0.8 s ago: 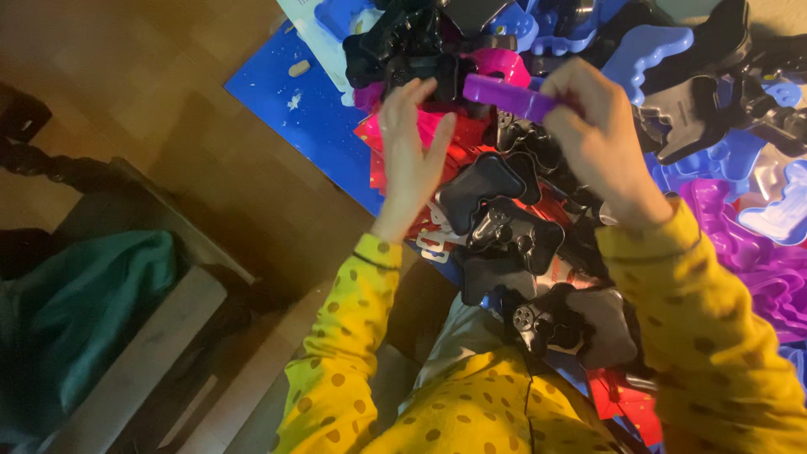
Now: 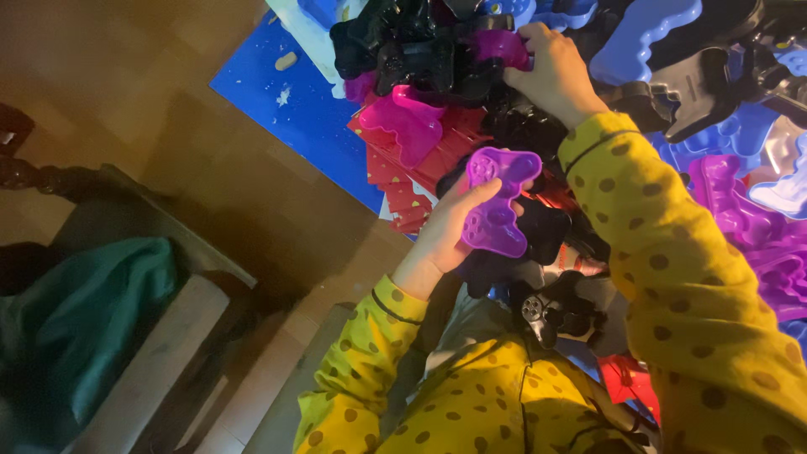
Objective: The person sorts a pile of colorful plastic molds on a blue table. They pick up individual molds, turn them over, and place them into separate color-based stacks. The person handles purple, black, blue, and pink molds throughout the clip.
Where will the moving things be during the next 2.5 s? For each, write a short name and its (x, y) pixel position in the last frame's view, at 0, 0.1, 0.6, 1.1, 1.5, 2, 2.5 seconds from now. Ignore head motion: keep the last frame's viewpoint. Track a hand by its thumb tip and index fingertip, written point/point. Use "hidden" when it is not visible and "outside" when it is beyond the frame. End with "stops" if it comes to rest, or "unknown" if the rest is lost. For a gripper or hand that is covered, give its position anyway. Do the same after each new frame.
purple controller-shaped mold: (499, 199) (503, 205) (481, 202) (481, 194) (481, 195) (484, 208) (529, 286)
purple controller-shaped mold: hidden hidden hidden hidden (539, 42) (515, 214) (559, 301)
left hand: (493, 184)/(508, 163) (495, 189)/(509, 167) (479, 187)/(490, 157) (481, 182)/(487, 156) (480, 183)/(484, 157) (504, 254)/(477, 174) (545, 307)/(538, 246)
right hand: (500, 67)/(514, 25) (496, 61)/(514, 21) (485, 38)/(504, 52) (491, 49)/(497, 68) (538, 25)/(551, 3) (506, 235)/(498, 208) (601, 333)/(584, 300)

